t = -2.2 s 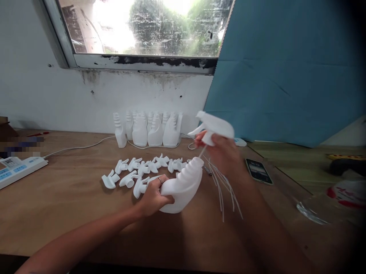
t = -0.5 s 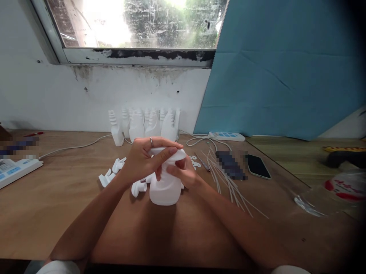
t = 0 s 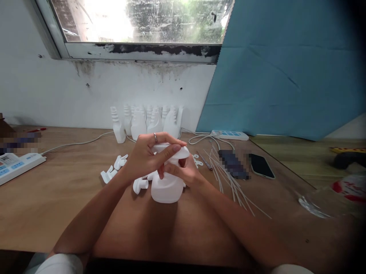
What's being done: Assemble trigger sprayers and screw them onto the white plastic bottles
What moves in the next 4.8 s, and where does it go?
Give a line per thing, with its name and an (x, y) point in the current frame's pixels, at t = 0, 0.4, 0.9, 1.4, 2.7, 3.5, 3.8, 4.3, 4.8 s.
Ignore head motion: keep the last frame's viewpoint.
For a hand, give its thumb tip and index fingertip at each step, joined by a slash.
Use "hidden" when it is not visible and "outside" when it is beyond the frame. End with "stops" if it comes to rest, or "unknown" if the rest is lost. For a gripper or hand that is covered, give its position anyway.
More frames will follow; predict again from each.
white plastic bottle: (167, 186) (167, 185) (164, 186) (163, 188) (139, 127) (62, 143) stops
white trigger sprayer with tube: (176, 151) (177, 152) (173, 153) (172, 154) (168, 93) (36, 116) stops
white trigger sprayer head: hidden hidden hidden hidden (182, 178) (182, 178) (182, 178) (185, 180) (177, 186)
left hand: (181, 148)/(186, 146) (181, 149)/(185, 148) (181, 150)/(184, 150) (182, 149)/(184, 152) (126, 137)/(125, 122) (68, 151)/(44, 149) (123, 158)/(123, 155) (189, 193)/(195, 181) (180, 192)/(181, 185)
right hand: (169, 165)/(165, 158) (172, 163)/(165, 162) (169, 166)/(164, 167) (162, 168)/(161, 162) (202, 144)/(203, 123) (209, 160)/(210, 153) (205, 165)/(201, 164) (197, 173)/(197, 175) (192, 174)/(189, 175)

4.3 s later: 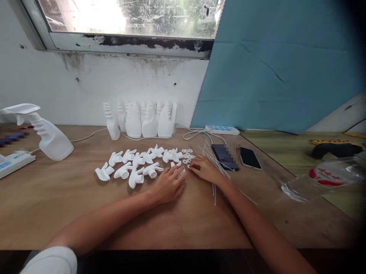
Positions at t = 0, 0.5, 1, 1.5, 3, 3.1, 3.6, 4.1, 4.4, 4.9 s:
white trigger sprayer head: (180, 174) (172, 179) (172, 180) (172, 184) (174, 178) (175, 179) (175, 181) stops
thin white dip tube: hidden hidden hidden hidden (218, 162) (211, 145) (192, 141) (196, 145) (193, 142) (188, 141)
small white ring gasket: hidden (184, 166) (173, 176) hidden hidden hidden hidden hidden hidden hidden
left hand: (184, 185)/(189, 174) (174, 185)/(175, 178) (175, 186)/(174, 177) (175, 186)/(174, 183) (175, 185)/(175, 180) (175, 185)/(175, 180) (178, 185)/(175, 180) (178, 186)/(175, 181) (178, 186)/(171, 184) (178, 186)/(169, 185)
right hand: (191, 167)/(191, 169) (186, 167)/(183, 168) (180, 182)/(174, 182) (178, 184)/(172, 182) (215, 148)/(215, 150) (211, 144)/(211, 144) (180, 156)/(181, 166) (185, 157)/(190, 167) (181, 160)/(188, 170) (177, 162)/(184, 172)

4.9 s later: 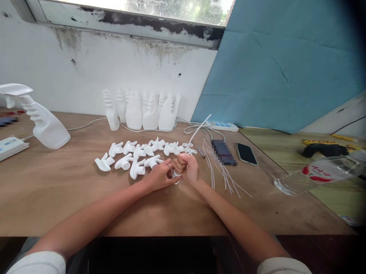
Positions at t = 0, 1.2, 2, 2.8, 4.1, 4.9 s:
white plastic bottle: (112, 113) (112, 113) (108, 111) (116, 127) (188, 172) (184, 169)
white trigger sprayer head: (177, 175) (174, 154) (205, 139) (210, 139) (199, 127) (199, 129)
thin white dip tube: (194, 134) (184, 131) (180, 130) (174, 123) hidden hidden
left hand: (180, 178)/(171, 177) (178, 163)/(178, 155) (112, 123)/(104, 118) (112, 140)/(108, 129) (189, 139)/(188, 125) (194, 135)/(192, 138)
right hand: (181, 155)/(188, 165) (178, 159)/(173, 157) (198, 143)/(197, 139) (200, 143)/(202, 137) (185, 146)/(177, 146) (181, 151)/(174, 157)

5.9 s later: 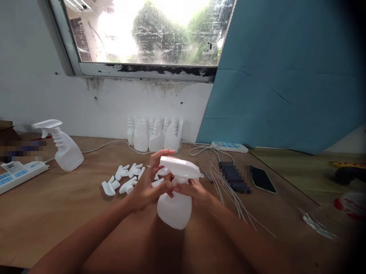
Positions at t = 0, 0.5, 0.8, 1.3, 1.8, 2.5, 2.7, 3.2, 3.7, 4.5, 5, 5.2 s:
white plastic bottle: (175, 207) (169, 215) (98, 158) (74, 153) (73, 154) (75, 156) stops
white trigger sprayer head: (180, 168) (179, 168) (74, 125) (53, 127) stops
white trigger sprayer head: (158, 187) (158, 187) (158, 187) (158, 187) (158, 187) (166, 196) (178, 205) (175, 201) (172, 202) (172, 204) (176, 201) (177, 200)
small white ring gasket: hidden hidden hidden (192, 180) (192, 180) (192, 187) (192, 187) (186, 185) (173, 199) hidden hidden hidden
left hand: (173, 186)/(170, 156) (156, 222)/(156, 200) (98, 167)/(87, 160) (81, 159)/(70, 160) (83, 158)/(67, 154) (164, 205)/(171, 200) (175, 214)/(181, 204) (172, 202)/(175, 197) (172, 209)/(173, 195) (170, 207)/(172, 202) (170, 209)/(175, 200) (170, 210)/(179, 204)
right hand: (174, 187)/(169, 185) (181, 197)/(167, 174) (199, 172)/(196, 163) (208, 171)/(209, 167) (203, 175)/(200, 172) (193, 187)/(192, 188) (193, 188)/(191, 188) (190, 187)/(189, 188) (183, 203)/(174, 202) (181, 207)/(167, 197) (199, 185)/(188, 179) (221, 173)/(219, 175)

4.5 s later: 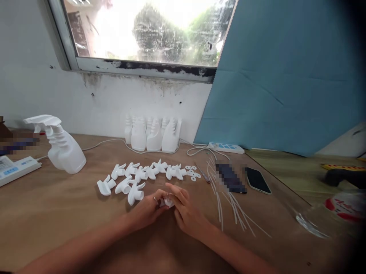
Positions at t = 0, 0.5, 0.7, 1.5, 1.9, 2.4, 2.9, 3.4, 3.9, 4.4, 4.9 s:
white plastic bottle: (128, 131) (128, 131) (128, 131) (128, 131) (128, 131) (128, 131) (128, 131) (128, 131) (128, 131) (129, 125) (131, 142)
white trigger sprayer head: (168, 201) (172, 198) (174, 197) (172, 197) (170, 198) (169, 199) (168, 200) (166, 193) (183, 179) (192, 178) (202, 171)
thin white dip tube: hidden hidden hidden (194, 152) (188, 157) (185, 159) (171, 159) (159, 162) (175, 146) (169, 151) (170, 156)
left hand: (167, 204)/(168, 198) (166, 205)/(171, 197) (166, 207)/(175, 200) (169, 206)/(175, 197) (170, 206)/(171, 201) (170, 206)/(173, 199) (170, 205)/(169, 204) (167, 199)/(165, 193) (172, 173)/(174, 164) (142, 137)/(133, 128) (131, 144)/(124, 138)
right hand: (178, 204)/(164, 193) (196, 182)/(185, 176) (218, 171)/(216, 172) (195, 171)/(193, 166) (176, 170)/(182, 183) (172, 178)/(181, 190) (166, 178)/(175, 190) (164, 181)/(166, 176) (190, 181)/(187, 178) (195, 176)/(192, 175) (205, 172)/(204, 170)

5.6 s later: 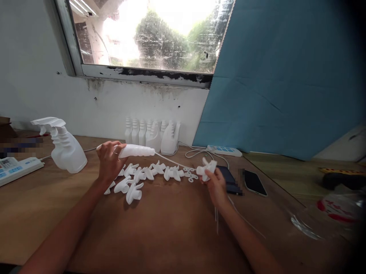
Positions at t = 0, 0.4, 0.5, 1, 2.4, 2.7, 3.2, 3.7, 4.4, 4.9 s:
white plastic bottle: (134, 151) (156, 168) (161, 174) (164, 189) (155, 188) (153, 192) (158, 193) (151, 202) (152, 208) (150, 200)
white trigger sprayer head: (206, 170) (226, 140) (203, 145) (170, 150) (161, 160) (161, 159) (162, 160) (158, 167) (161, 172) (166, 161)
thin white dip tube: (174, 162) (195, 155) hidden hidden hidden hidden hidden hidden hidden hidden
left hand: (128, 153)/(127, 147) (155, 179)/(150, 164) (161, 186)/(154, 170) (166, 193)/(159, 179) (164, 152)/(168, 154) (163, 154)/(167, 156) (164, 155)/(168, 156) (159, 163)/(167, 160) (142, 179)/(147, 166) (139, 208)/(139, 188)
right hand: (206, 169)/(209, 168) (220, 150)/(227, 141) (202, 154)/(206, 142) (172, 158)/(167, 159) (157, 170)/(152, 164) (156, 171)/(155, 165) (162, 170)/(155, 167) (157, 178)/(152, 190) (151, 183)/(150, 190) (163, 173)/(154, 163)

